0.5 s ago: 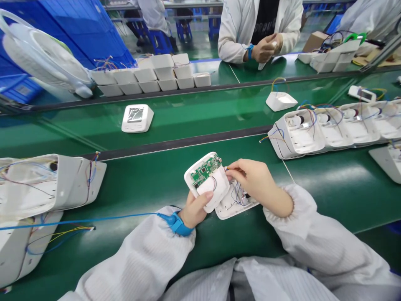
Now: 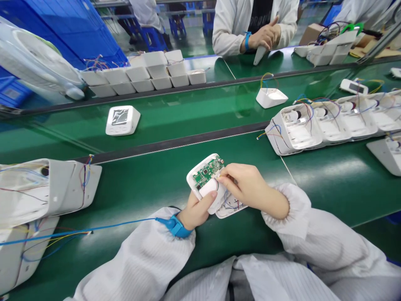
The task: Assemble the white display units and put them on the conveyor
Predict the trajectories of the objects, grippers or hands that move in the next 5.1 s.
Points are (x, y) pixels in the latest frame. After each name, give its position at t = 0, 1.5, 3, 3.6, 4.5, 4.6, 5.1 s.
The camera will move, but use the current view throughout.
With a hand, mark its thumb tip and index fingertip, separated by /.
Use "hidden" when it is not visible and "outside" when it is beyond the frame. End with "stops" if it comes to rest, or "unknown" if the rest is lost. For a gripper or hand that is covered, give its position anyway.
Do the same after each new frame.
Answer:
left hand: (216, 191)/(217, 174) (218, 195)/(223, 175) (214, 205)/(215, 167) (214, 208)/(216, 167) (219, 205)/(217, 165) stops
right hand: (220, 177)/(223, 182) (221, 180)/(217, 160) (229, 183)/(231, 187) (219, 179)/(220, 178) (223, 178)/(222, 182) stops

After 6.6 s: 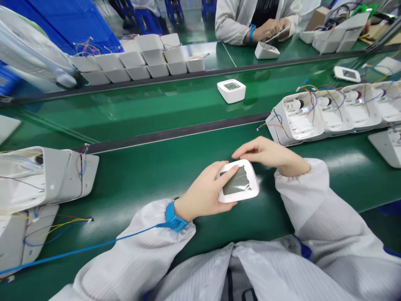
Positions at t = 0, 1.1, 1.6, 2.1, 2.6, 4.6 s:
white display front panel with circuit board: (237, 181) (222, 174) (223, 176) (219, 168) (221, 165) (179, 65)
white base housing with wires: (238, 191) (217, 170) (220, 167) (218, 160) (220, 158) (180, 69)
left hand: (235, 203)/(242, 168) (218, 168)/(222, 159) (219, 174)/(222, 160) (208, 164)/(211, 156) (207, 165)/(206, 155) unknown
right hand: (238, 159)/(232, 160) (226, 155)/(223, 147) (224, 157)/(226, 153) (221, 156)/(223, 143) (220, 156)/(222, 143) (159, 187)/(159, 187)

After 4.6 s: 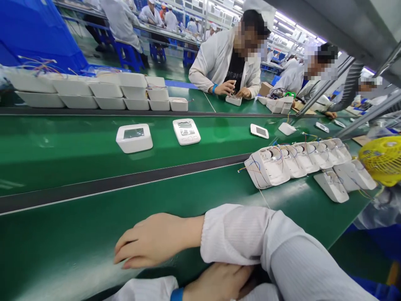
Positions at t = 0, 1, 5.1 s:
right hand: (118, 267)/(116, 264) (125, 260)/(122, 262) (134, 217)/(130, 215)

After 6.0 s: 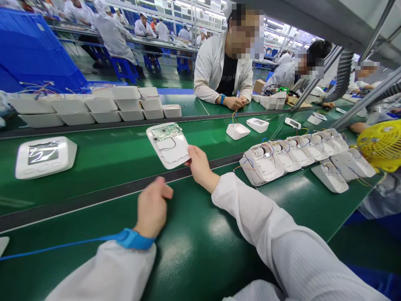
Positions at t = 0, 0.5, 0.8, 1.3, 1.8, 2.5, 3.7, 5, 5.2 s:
white display front panel with circuit board: (169, 145) (145, 177) (149, 179) (125, 178) (178, 218) (190, 227) (194, 227) (200, 229) (200, 229)
white base housing with wires: (238, 131) (238, 131) (218, 140) (187, 153) (221, 230) (220, 244) stops
left hand: (167, 183)/(172, 194) (142, 173)/(158, 165) (155, 176)/(164, 168) (134, 174)/(140, 165) (185, 222)/(189, 198) (195, 242)/(202, 211) (192, 244)/(198, 220) (197, 249)/(201, 220) (197, 249)/(200, 220)
right hand: (189, 146)/(182, 151) (198, 141)/(204, 131) unknown

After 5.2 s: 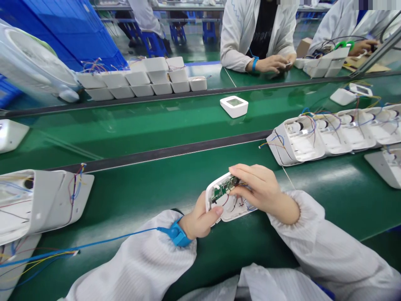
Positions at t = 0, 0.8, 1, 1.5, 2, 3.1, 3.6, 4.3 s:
white display front panel with circuit board: (222, 192) (229, 180) (220, 180) (221, 187) (213, 184) (218, 183) (221, 184) (224, 185)
left hand: (217, 209)/(221, 188) (235, 203)/(222, 163) (229, 204)/(214, 163) (226, 217)/(222, 169) (217, 217)/(221, 175) (219, 211)/(224, 173) (226, 212)/(228, 174) (228, 214)/(226, 171)
right hand: (230, 191)/(228, 169) (232, 192)/(226, 183) (237, 182)/(233, 160) (236, 194)/(234, 193) (227, 185)/(227, 185) (229, 186)/(226, 188) (230, 186)/(226, 189) (229, 184)/(228, 186)

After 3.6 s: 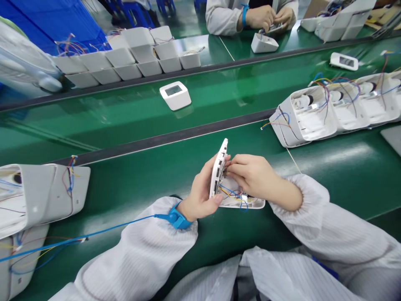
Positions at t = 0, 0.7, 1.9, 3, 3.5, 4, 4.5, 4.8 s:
white display front panel with circuit board: (219, 170) (221, 170) (236, 178) (241, 178) (235, 180) (236, 183) (230, 172) (231, 172)
white base housing with wires: (240, 194) (240, 194) (240, 194) (240, 194) (233, 177) (234, 175) (227, 169) (228, 167)
left hand: (224, 199)/(226, 158) (226, 200)/(224, 155) (237, 205)/(238, 163) (244, 200)/(239, 164) (226, 173)/(232, 167) (228, 178)/(234, 168) (218, 167)/(222, 159) (219, 170)/(222, 158)
right hand: (229, 172)/(225, 174) (227, 170)/(227, 171) (240, 174)/(238, 178) (235, 152)/(233, 142) (234, 160)/(230, 153) (234, 161)/(236, 161) (237, 153)/(232, 150) (239, 153)/(231, 152)

